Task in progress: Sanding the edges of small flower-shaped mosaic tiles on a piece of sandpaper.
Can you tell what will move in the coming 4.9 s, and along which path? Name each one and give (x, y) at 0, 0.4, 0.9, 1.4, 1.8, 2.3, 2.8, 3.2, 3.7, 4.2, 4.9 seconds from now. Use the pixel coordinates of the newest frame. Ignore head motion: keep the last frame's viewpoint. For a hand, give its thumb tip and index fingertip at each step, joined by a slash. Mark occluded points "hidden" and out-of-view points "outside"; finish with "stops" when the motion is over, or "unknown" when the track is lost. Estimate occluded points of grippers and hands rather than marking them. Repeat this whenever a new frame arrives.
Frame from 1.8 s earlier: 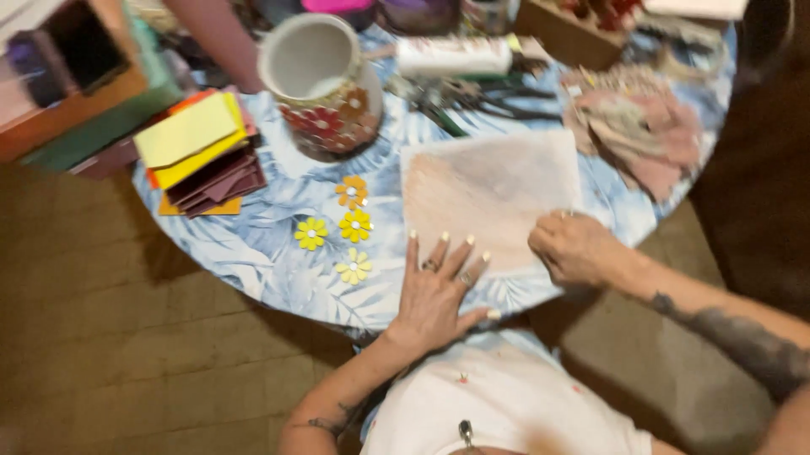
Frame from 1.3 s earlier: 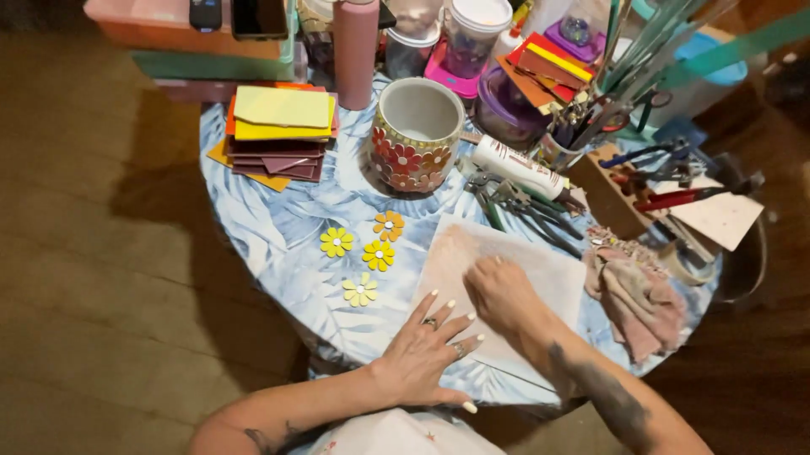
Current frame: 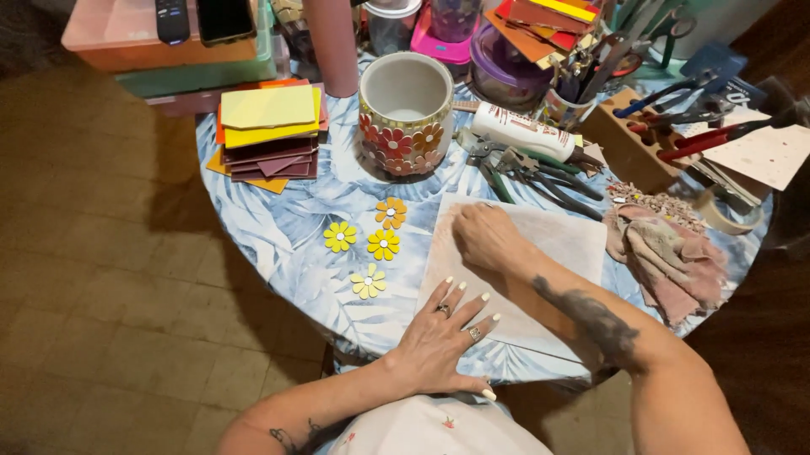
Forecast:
pale yellow petal tile: hidden hidden hidden (518, 287) (515, 287) (511, 293) (501, 302) hidden hidden hidden hidden
left hand: (494, 399)/(495, 318) (493, 399)/(494, 319) (492, 395)/(494, 315) (504, 312)/(510, 261) (501, 302)/(519, 272) (502, 300)/(513, 281) (498, 305)/(498, 298) (500, 376)/(494, 321) (500, 388)/(497, 321) stops
right hand: (458, 234)/(468, 234) (548, 333)/(550, 331) (521, 308)/(528, 306) (522, 290)/(516, 303) (521, 283)/(511, 301) (518, 290)/(513, 309) (505, 294)/(509, 313) (460, 266)/(467, 262) (522, 289)/(537, 294) (558, 297)/(572, 301) (552, 291)/(562, 299)

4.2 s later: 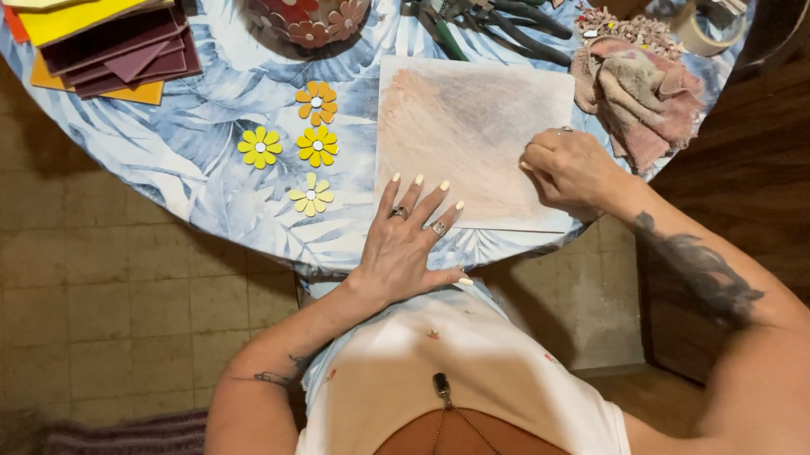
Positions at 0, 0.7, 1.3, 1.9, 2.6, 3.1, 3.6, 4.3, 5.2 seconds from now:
pale yellow petal tile: hidden hidden (493, 176) (438, 183) (438, 189) hidden hidden hidden (460, 188)
left hand: (472, 279)/(461, 209) (474, 281)/(465, 208) (477, 276)/(464, 207) (431, 207)/(429, 171) (435, 208)/(433, 176) (459, 249)/(447, 205) (461, 269)/(449, 208) (463, 270)/(451, 207) (447, 205)/(452, 173)
right hand: (524, 167)/(539, 168) (518, 162)/(530, 169) (497, 168)/(505, 189) (464, 170)/(433, 187) (474, 176)/(431, 193) (442, 157)/(456, 156) (527, 173)/(540, 172) (523, 167)/(538, 167) (477, 178)/(454, 206)

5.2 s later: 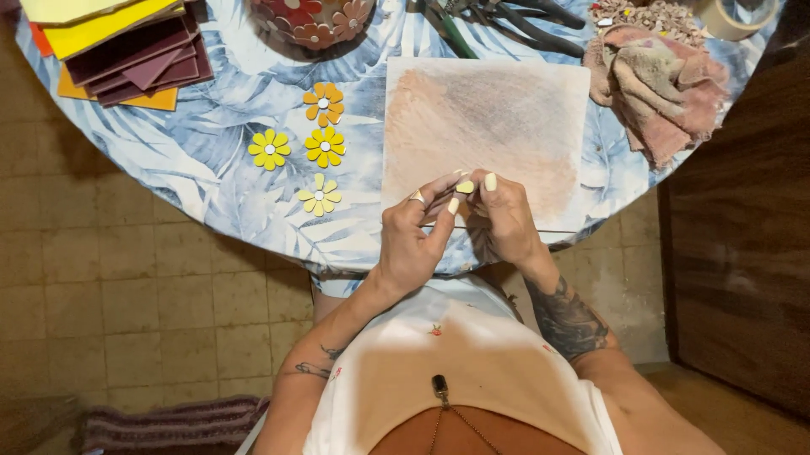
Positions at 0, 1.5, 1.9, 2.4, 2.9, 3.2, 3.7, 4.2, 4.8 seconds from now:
pale yellow petal tile: (464, 187) hidden hidden hidden (453, 171) (451, 173) (454, 173) (452, 176) (450, 178)
left hand: (451, 204)/(456, 172) (465, 217)/(461, 196) (470, 259)/(457, 194) (469, 258)/(457, 191) (439, 186)/(450, 148) (440, 183)/(449, 150) (442, 183)/(452, 156) (444, 184)/(453, 155) (444, 194)/(448, 163)
right hand: (482, 176)/(460, 204) (483, 192)/(482, 202) (475, 153)/(481, 154) (543, 186)/(537, 186) (458, 164)/(462, 188) (456, 161)/(463, 187) (468, 175)/(474, 197) (455, 174)/(462, 196) (454, 174)/(458, 193)

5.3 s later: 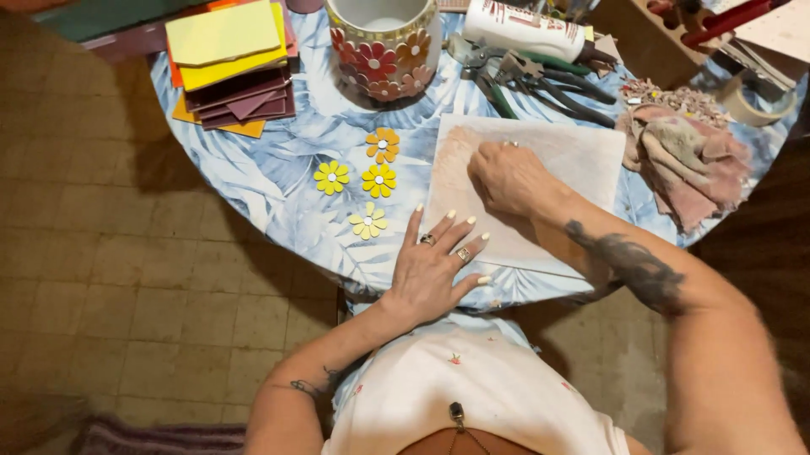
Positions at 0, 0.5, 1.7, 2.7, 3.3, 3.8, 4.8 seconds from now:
pale yellow petal tile: hidden hidden (486, 215) hidden hidden hidden (510, 203)
left hand: (486, 276)/(483, 241) (489, 274)/(484, 237) (478, 218)/(486, 203) (486, 260)/(482, 234) (498, 276)/(485, 235) (496, 288)/(484, 236) (501, 226)/(504, 193)
right hand: (477, 177)/(484, 173) (574, 188)/(581, 188) (499, 208)/(500, 230) (492, 193)/(498, 197) (531, 240)/(541, 239) (467, 172)/(476, 175) (512, 197)/(514, 215)

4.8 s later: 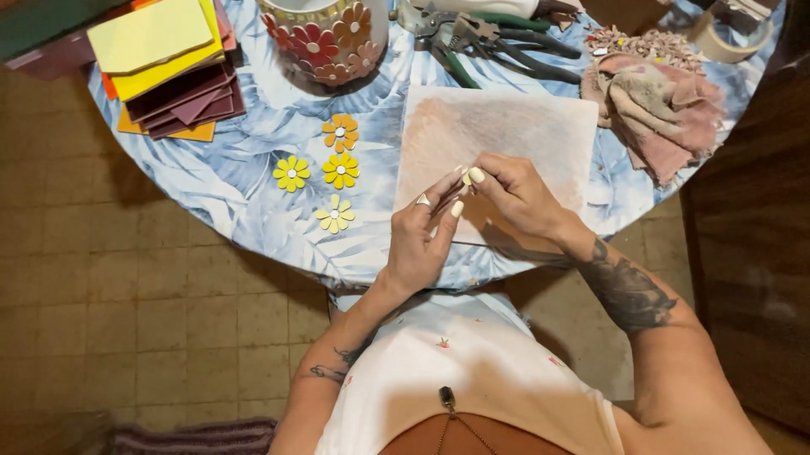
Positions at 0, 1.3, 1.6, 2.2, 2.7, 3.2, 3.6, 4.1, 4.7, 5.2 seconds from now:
pale yellow petal tile: (467, 179) (393, 207) (384, 202) (394, 206) (389, 203) (384, 201) (353, 203) (338, 207) stops
left hand: (459, 205)/(459, 170) (348, 211)/(341, 178) (329, 206)/(327, 178) (329, 233)/(322, 196) (251, 230)/(253, 207) (253, 221)/(254, 202) (258, 222)/(254, 201) (265, 223)/(268, 202) (272, 222)/(270, 202) (277, 221)/(275, 202)
right hand: (468, 173)/(475, 192) (345, 191)/(355, 214) (334, 185)/(342, 210) (345, 194)/(346, 195) (335, 189)/(327, 181) (337, 197)/(339, 181) (314, 199)/(307, 184) (293, 189)/(289, 180) (300, 189)/(296, 187) (302, 191)/(297, 188)

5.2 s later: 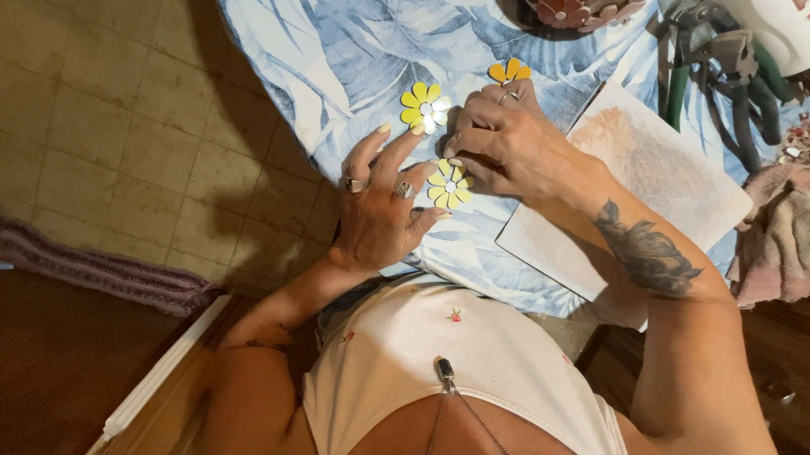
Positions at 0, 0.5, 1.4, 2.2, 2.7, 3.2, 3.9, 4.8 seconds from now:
long thin wooden stick: hidden hidden hidden hidden (673, 253) (632, 244) hidden (660, 205)
left hand: (447, 216)/(429, 168) (445, 213)/(430, 170) (482, 227)/(458, 166) (472, 223)/(451, 162) (459, 222)/(438, 156) (459, 215)/(440, 149) (452, 228)/(432, 153) (451, 238)/(434, 167)
right hand: (456, 160)/(448, 150) (461, 158)/(448, 151) (686, 154)/(690, 153) outside (549, 236)/(552, 236) (522, 192)/(511, 184) (650, 227)/(784, 220) (552, 194)/(535, 194)

